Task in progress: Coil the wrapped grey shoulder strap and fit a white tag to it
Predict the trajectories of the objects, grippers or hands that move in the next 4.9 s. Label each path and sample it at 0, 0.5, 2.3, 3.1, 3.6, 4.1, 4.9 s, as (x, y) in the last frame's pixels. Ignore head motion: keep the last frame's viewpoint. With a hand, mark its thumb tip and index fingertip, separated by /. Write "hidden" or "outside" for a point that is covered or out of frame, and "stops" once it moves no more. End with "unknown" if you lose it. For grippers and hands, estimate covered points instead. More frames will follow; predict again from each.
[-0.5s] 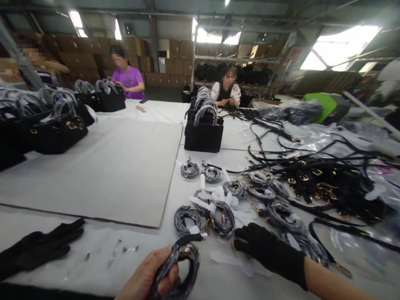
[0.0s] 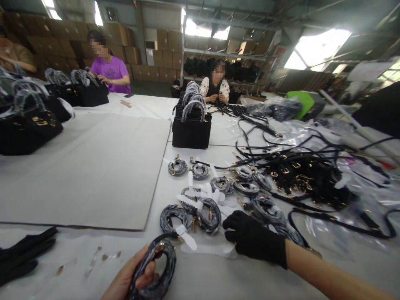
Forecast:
coiled wrapped grey shoulder strap: (154, 269) (156, 255) outside (149, 293) (143, 267) (139, 260) (144, 245)
white tag: hidden (219, 198) (206, 292) (145, 287) (144, 271) (145, 261) (153, 250)
left hand: (149, 246)/(144, 279) (151, 231)/(158, 251) outside/(192, 253) outside (144, 290)/(151, 291) (142, 283)/(132, 283) (151, 261)/(152, 268)
right hand: (233, 243)/(231, 242) (223, 214)/(218, 208) outside outside (154, 281)/(159, 285) (158, 288)/(160, 276) unknown

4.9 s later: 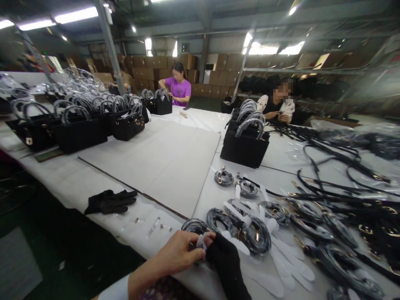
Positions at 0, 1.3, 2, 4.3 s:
white tag: (202, 242) (201, 236) (197, 235) (196, 230)
left hand: (199, 250)/(200, 257) (196, 233)/(198, 241) (197, 229)/(195, 232) (197, 219)/(194, 223)

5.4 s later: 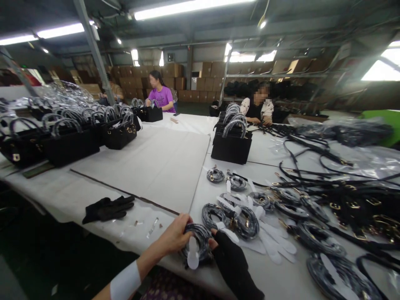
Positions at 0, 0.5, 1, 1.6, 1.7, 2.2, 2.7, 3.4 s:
coiled wrapped grey shoulder strap: (198, 244) (204, 246) (201, 237) (203, 236) (203, 234) (198, 234) (203, 238) (202, 238)
white tag: (193, 253) (202, 266) (201, 250) (201, 246) (200, 243) (199, 241) (201, 248) (203, 248)
left hand: (192, 232)/(192, 228) (203, 217)/(205, 229) (195, 212)/(193, 216) (201, 256)/(200, 250) (198, 259)/(199, 247) (192, 252)/(190, 249) (182, 244)/(187, 246) (189, 254)/(188, 253)
right hand: (211, 238)/(210, 230) (213, 227)/(209, 236) (210, 248)/(209, 258) (221, 248)/(216, 247) (222, 249)/(220, 245) (202, 252)/(198, 243) (206, 256)/(198, 243) (206, 255)/(199, 247)

